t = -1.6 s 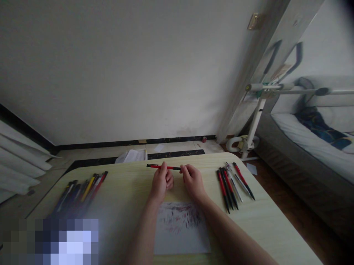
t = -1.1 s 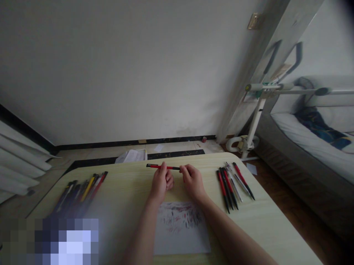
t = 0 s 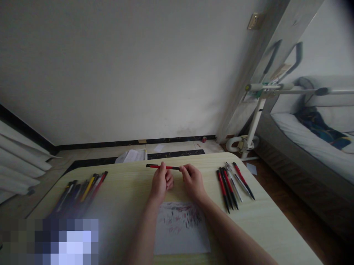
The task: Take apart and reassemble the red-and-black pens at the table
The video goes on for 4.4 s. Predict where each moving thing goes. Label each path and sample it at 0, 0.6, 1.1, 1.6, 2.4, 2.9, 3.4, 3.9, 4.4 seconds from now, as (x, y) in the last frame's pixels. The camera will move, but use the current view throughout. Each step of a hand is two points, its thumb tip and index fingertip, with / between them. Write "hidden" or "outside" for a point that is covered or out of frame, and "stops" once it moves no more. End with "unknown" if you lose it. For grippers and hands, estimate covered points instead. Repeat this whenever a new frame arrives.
left hand: (166, 163)/(167, 179) (166, 163)/(165, 177) (169, 166)/(167, 176) (169, 165)/(168, 176) (169, 164)/(171, 168) (169, 164)/(170, 170) (168, 164)/(169, 169) (167, 164)/(169, 168) (165, 163)/(166, 166)

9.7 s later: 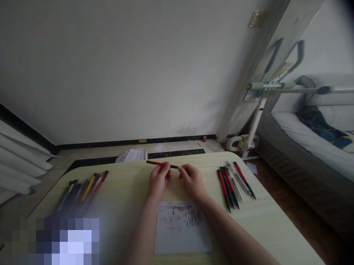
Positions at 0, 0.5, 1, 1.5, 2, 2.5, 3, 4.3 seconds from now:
left hand: (170, 165)/(170, 165) (170, 165)/(170, 165) (171, 166)/(171, 166) (161, 181)/(160, 174) outside outside/(59, 261) outside outside

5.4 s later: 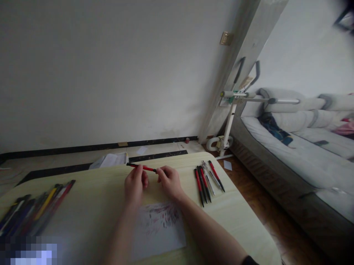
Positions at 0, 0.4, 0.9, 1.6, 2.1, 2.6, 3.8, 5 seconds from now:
left hand: (142, 166)/(146, 169) (140, 166)/(144, 170) (142, 164)/(145, 168) (142, 164)/(144, 174) (143, 164)/(143, 174) (143, 164)/(144, 173) (146, 164)/(148, 175) (146, 164)/(150, 176)

